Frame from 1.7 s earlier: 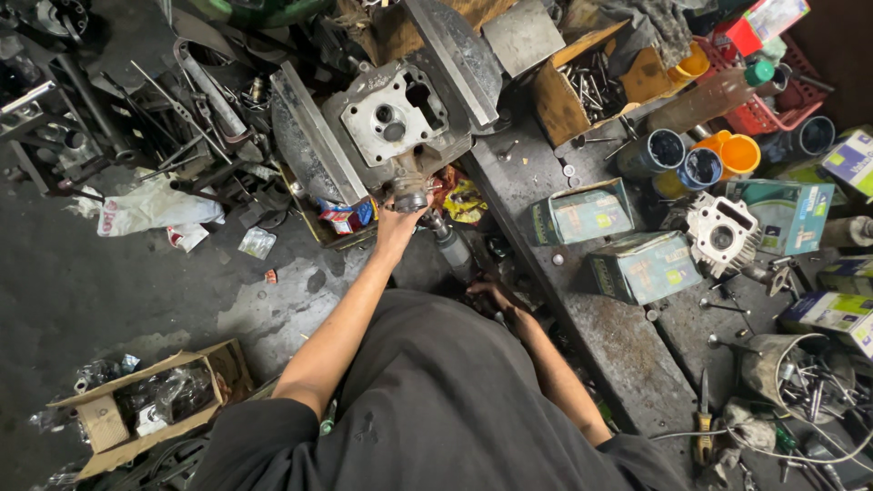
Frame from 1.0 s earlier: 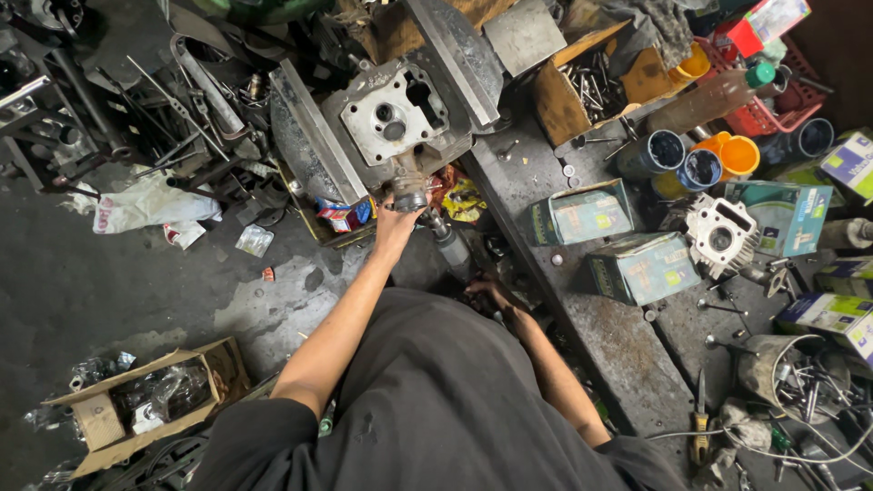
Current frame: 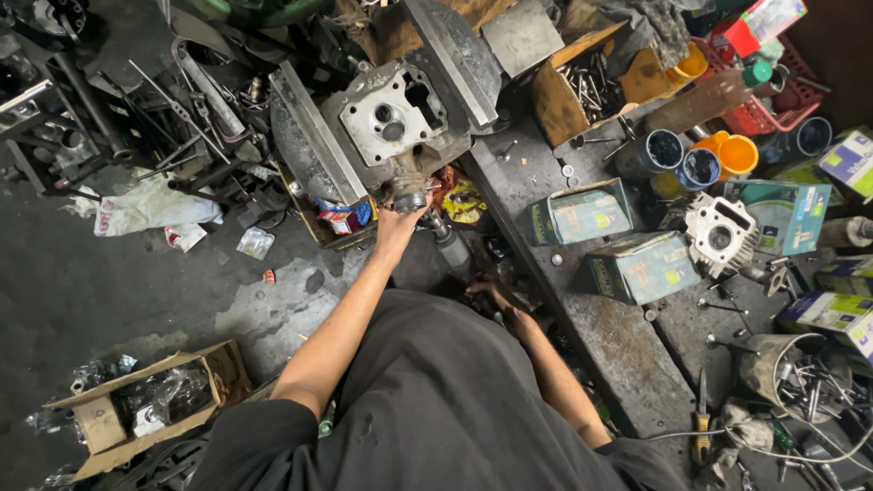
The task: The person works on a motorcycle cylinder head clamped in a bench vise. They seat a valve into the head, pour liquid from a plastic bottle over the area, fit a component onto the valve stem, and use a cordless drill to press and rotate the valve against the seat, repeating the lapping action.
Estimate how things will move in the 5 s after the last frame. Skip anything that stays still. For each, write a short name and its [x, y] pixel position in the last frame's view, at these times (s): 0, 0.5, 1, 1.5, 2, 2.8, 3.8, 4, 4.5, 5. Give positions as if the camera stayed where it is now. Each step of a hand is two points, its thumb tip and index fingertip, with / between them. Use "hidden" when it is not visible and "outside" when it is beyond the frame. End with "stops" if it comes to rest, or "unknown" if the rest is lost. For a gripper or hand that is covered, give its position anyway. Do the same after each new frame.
left hand: [429, 200]/[423, 193] [430, 201]/[423, 193] [443, 216]/[441, 201] [463, 236]/[452, 229] [463, 239]/[452, 238] [459, 241]/[448, 237] [450, 237]/[438, 231] [451, 239]/[440, 233] stops
right hand: [467, 286]/[469, 280] [465, 288]/[465, 284] [461, 289]/[459, 287] [454, 289]/[448, 292] [470, 252]/[468, 240] [431, 142]/[397, 109] [417, 165]/[403, 133] [414, 169]/[401, 133] [419, 139]/[399, 96] [423, 151]/[389, 132]

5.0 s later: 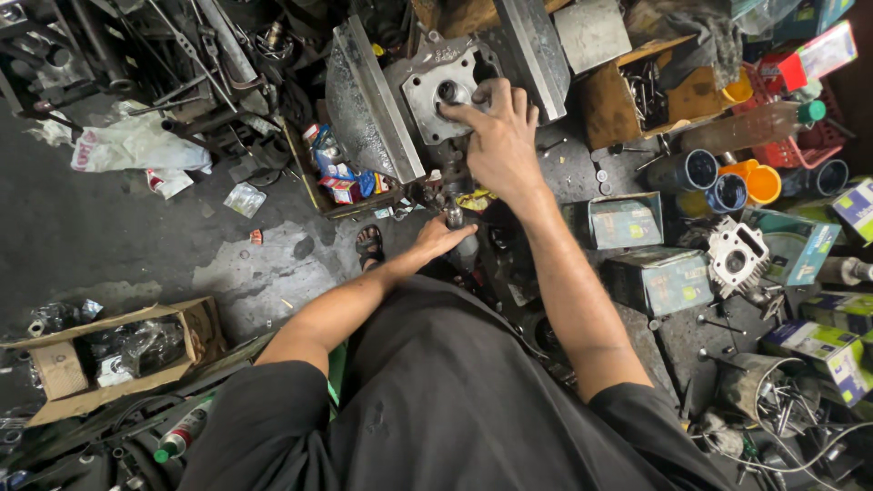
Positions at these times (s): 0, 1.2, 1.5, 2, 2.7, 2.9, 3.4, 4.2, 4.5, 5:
left hand: [478, 227]/[460, 216] [477, 222]/[456, 211] [474, 217]/[460, 204] [476, 229]/[460, 216] [485, 233]/[468, 224] [474, 209]/[469, 203] [453, 183]/[463, 170] [445, 176]/[449, 170] [439, 177]/[444, 177] [440, 179]/[445, 177]
right hand: [480, 135]/[448, 110] [466, 151]/[467, 102] [466, 146]/[469, 101] [506, 213]/[508, 205] [461, 276]/[454, 269] [465, 280]/[457, 278] [464, 283]/[452, 283] [472, 283]/[456, 282] stops

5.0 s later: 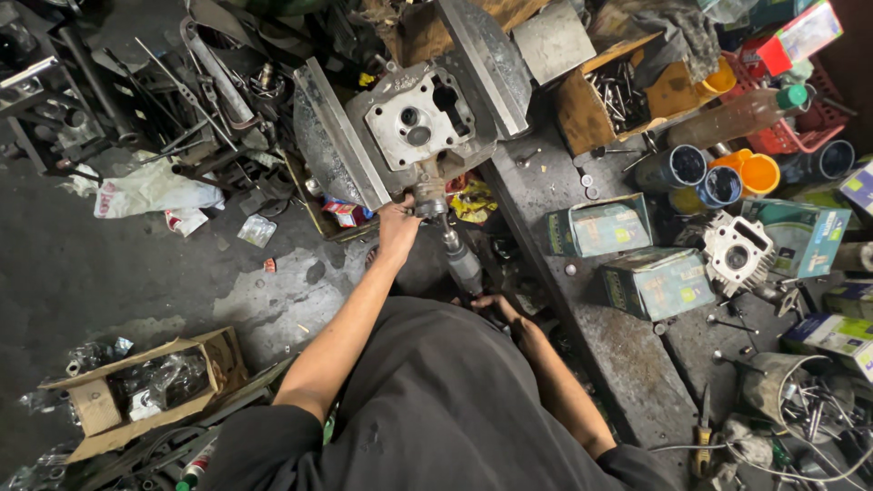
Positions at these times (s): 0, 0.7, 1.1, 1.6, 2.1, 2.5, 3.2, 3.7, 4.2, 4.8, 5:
left hand: [426, 199]/[431, 196] [429, 199]/[434, 194] [433, 202]/[435, 193] [434, 209]/[435, 194] [434, 209]/[436, 201] [440, 208]/[438, 198] stops

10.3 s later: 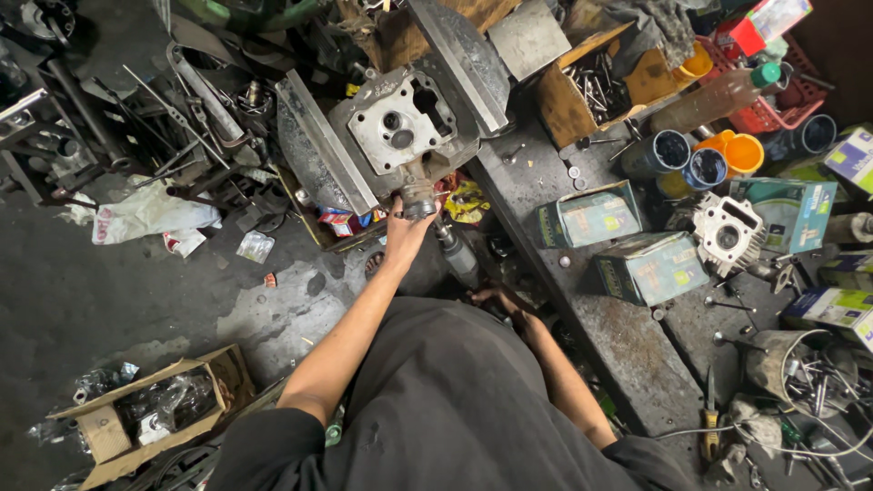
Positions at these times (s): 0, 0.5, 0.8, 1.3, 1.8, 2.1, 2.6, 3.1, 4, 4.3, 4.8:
left hand: [439, 202]/[428, 191] [443, 204]/[433, 191] [444, 206]/[436, 190] [441, 212]/[436, 197] [423, 212]/[424, 203] [421, 235]/[422, 227] [393, 329]/[392, 323] [407, 357]/[403, 357] [457, 240]/[443, 221] [453, 239]/[431, 219] [449, 240]/[416, 205]
right hand: [469, 293]/[466, 290] [468, 293]/[463, 290] [468, 293]/[461, 286] [461, 296]/[452, 298] [463, 294]/[457, 300] [463, 299]/[459, 304] [466, 305]/[461, 309] [466, 290]/[465, 292] [476, 255]/[466, 257] [472, 259]/[460, 272] [459, 271]/[462, 279]

